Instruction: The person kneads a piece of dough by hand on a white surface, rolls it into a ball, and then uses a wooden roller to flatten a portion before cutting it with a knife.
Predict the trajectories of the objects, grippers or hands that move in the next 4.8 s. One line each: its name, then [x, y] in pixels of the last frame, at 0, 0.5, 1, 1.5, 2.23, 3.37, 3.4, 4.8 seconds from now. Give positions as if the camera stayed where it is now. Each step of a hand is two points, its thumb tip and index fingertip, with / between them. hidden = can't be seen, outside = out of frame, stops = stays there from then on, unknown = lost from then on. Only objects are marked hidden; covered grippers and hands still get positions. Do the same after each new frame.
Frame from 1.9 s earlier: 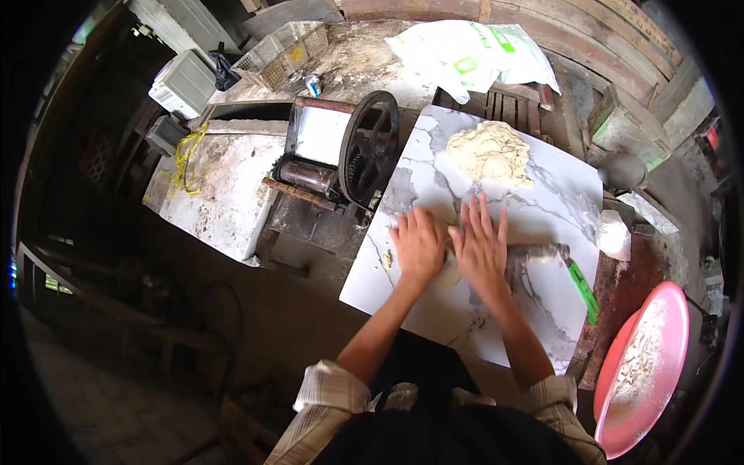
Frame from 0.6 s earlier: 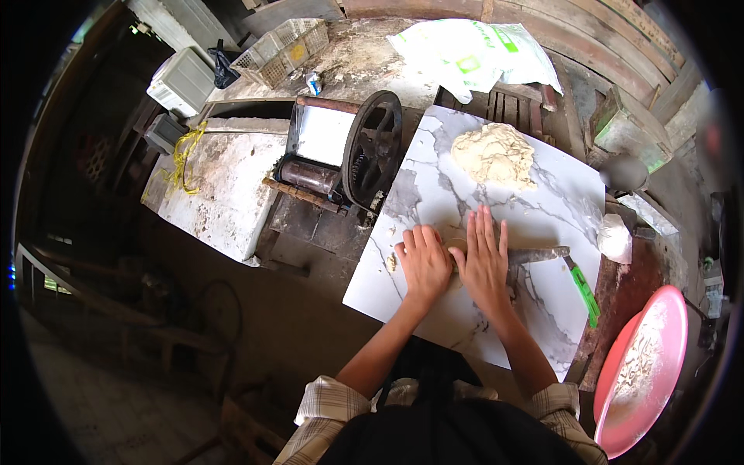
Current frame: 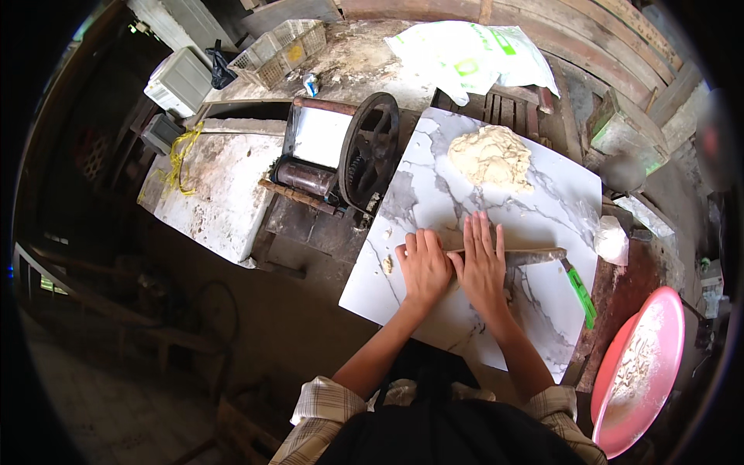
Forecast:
wooden rolling pin: [491, 259] [489, 234] [498, 234] [473, 304] [473, 314] [492, 291] [490, 293] [494, 234]
left hand: [444, 245]/[437, 240] [443, 193]/[436, 190] [445, 210]/[440, 204] [461, 250]/[468, 242] [463, 246]/[476, 231] [474, 231]/[473, 226] [468, 236]/[466, 231] [434, 199]/[429, 192]
right hand: [451, 244]/[471, 213] [451, 204]/[461, 182] [485, 248]/[490, 219] [454, 295]/[475, 281] [464, 279]/[491, 270] [476, 256]/[502, 247] [470, 262]/[495, 254] [466, 200]/[479, 188]

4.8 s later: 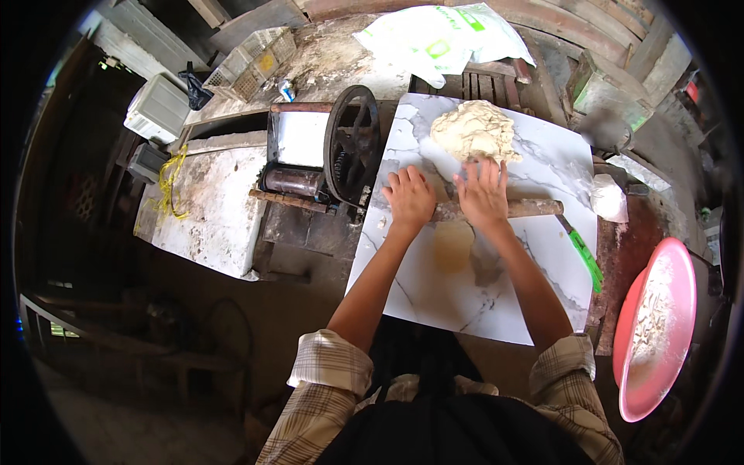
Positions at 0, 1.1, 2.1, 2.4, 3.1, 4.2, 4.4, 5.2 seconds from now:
wooden rolling pin: [488, 209] [488, 213] [494, 239] [493, 236] [490, 235] [507, 238] [512, 225] [499, 236]
left hand: [424, 184]/[418, 179] [430, 193]/[415, 164] [454, 249]/[458, 227] [450, 239]/[451, 224] [453, 228]/[449, 222] [447, 230]/[448, 213] [454, 281]/[452, 243] [425, 243]/[423, 232]
right hand: [455, 180]/[467, 166] [456, 191]/[466, 166] [474, 251]/[481, 226] [473, 249]/[479, 224] [478, 249]/[479, 225] [502, 253]/[513, 227] [506, 239]/[520, 213] [485, 247]/[490, 222]

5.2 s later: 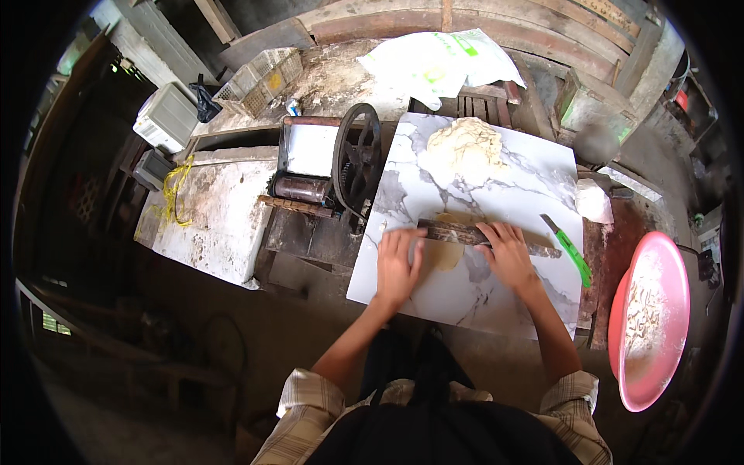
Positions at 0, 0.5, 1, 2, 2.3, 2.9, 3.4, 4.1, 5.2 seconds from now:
wooden rolling pin: [488, 238] [487, 243] [484, 243] [486, 249] [484, 255] [485, 275] [482, 249] [481, 252] [476, 216]
left hand: [420, 244]/[418, 235] [432, 200]/[411, 184] [426, 203]/[403, 181] [430, 220]/[410, 193] [433, 237]/[413, 212] [432, 278]/[432, 254] [433, 207]/[421, 189] [430, 232]/[424, 224] [422, 191]/[415, 188]
right hand: [476, 249]/[480, 226] [445, 210]/[460, 192] [441, 213]/[460, 188] [440, 227]/[461, 197] [441, 244]/[459, 214] [465, 288]/[461, 263] [448, 232]/[464, 207] [455, 264]/[461, 236] [450, 187]/[461, 172]

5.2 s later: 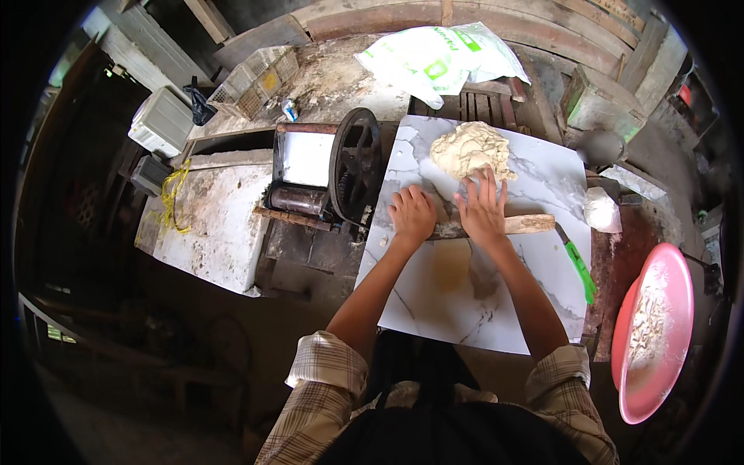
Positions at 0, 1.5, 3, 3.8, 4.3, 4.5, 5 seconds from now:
wooden rolling pin: [482, 227] [486, 238] [488, 197] [475, 260] [484, 260] [479, 273] [479, 285]
left hand: [427, 199]/[419, 196] [448, 237]/[450, 229] [459, 278]/[455, 233] [415, 233]/[417, 223] [445, 202]/[429, 186] [439, 220]/[423, 200] [448, 236]/[438, 211]
right hand: [456, 197]/[468, 180] [470, 252]/[475, 228] [476, 207]/[481, 181] [468, 270]/[468, 241] [460, 216]/[479, 203] [457, 233]/[478, 210] [462, 249]/[488, 231]

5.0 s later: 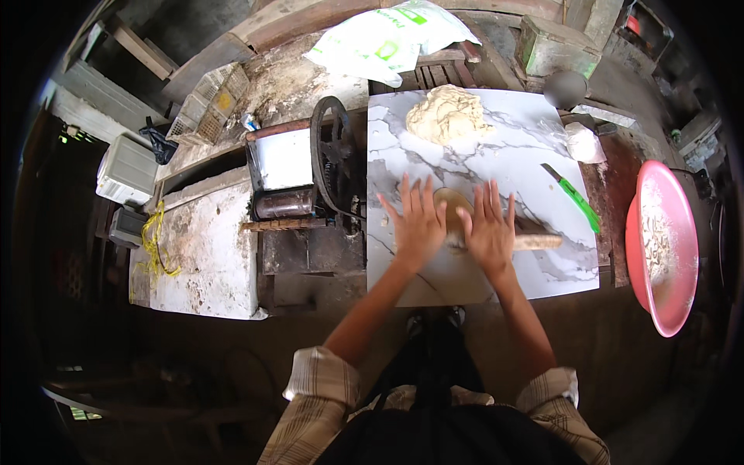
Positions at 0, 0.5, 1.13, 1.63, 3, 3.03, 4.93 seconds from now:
left hand: [444, 201]/[427, 179] [445, 187]/[424, 163] [442, 204]/[414, 175] [462, 177]/[440, 149] [472, 168]/[467, 157] [471, 172]/[465, 160] [437, 248]/[439, 219]
right hand: [461, 210]/[481, 187] [463, 195]/[488, 173] [458, 211]/[483, 184] unknown

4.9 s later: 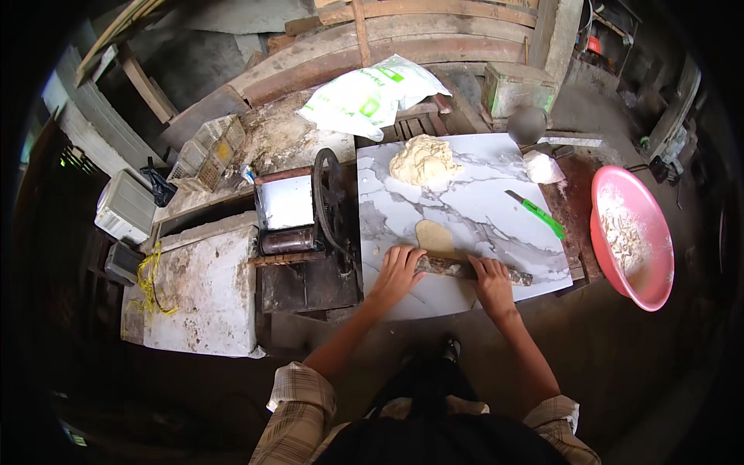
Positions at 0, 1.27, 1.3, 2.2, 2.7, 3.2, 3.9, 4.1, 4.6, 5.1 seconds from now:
wooden rolling pin: [467, 270] [511, 215] [512, 214] [504, 205] stops
green-handled knife: [537, 213] [524, 195] [524, 194] [460, 221] [460, 215] [498, 205] [465, 194] [465, 194] [465, 194] [473, 206]
small dough scrap: hidden hidden hidden hidden [423, 231] [423, 231] [432, 227] [434, 195] hidden hidden
left hand: [421, 273]/[421, 247] [514, 199]/[514, 186] [512, 198]/[511, 189] [422, 274]/[419, 245] [423, 272]/[418, 246] [419, 264]/[411, 242] [429, 224]/[425, 217] [426, 190]/[422, 184] [415, 179]/[404, 165] [431, 235]/[433, 220]
right hand: [474, 279]/[470, 254] [519, 209]/[522, 203] [518, 207]/[520, 202] [447, 237]/[443, 234] [446, 234]/[443, 232] [477, 224]/[478, 220] [435, 226]/[436, 212] [430, 195]/[434, 190] [441, 184]/[453, 170] [461, 230]/[470, 222]

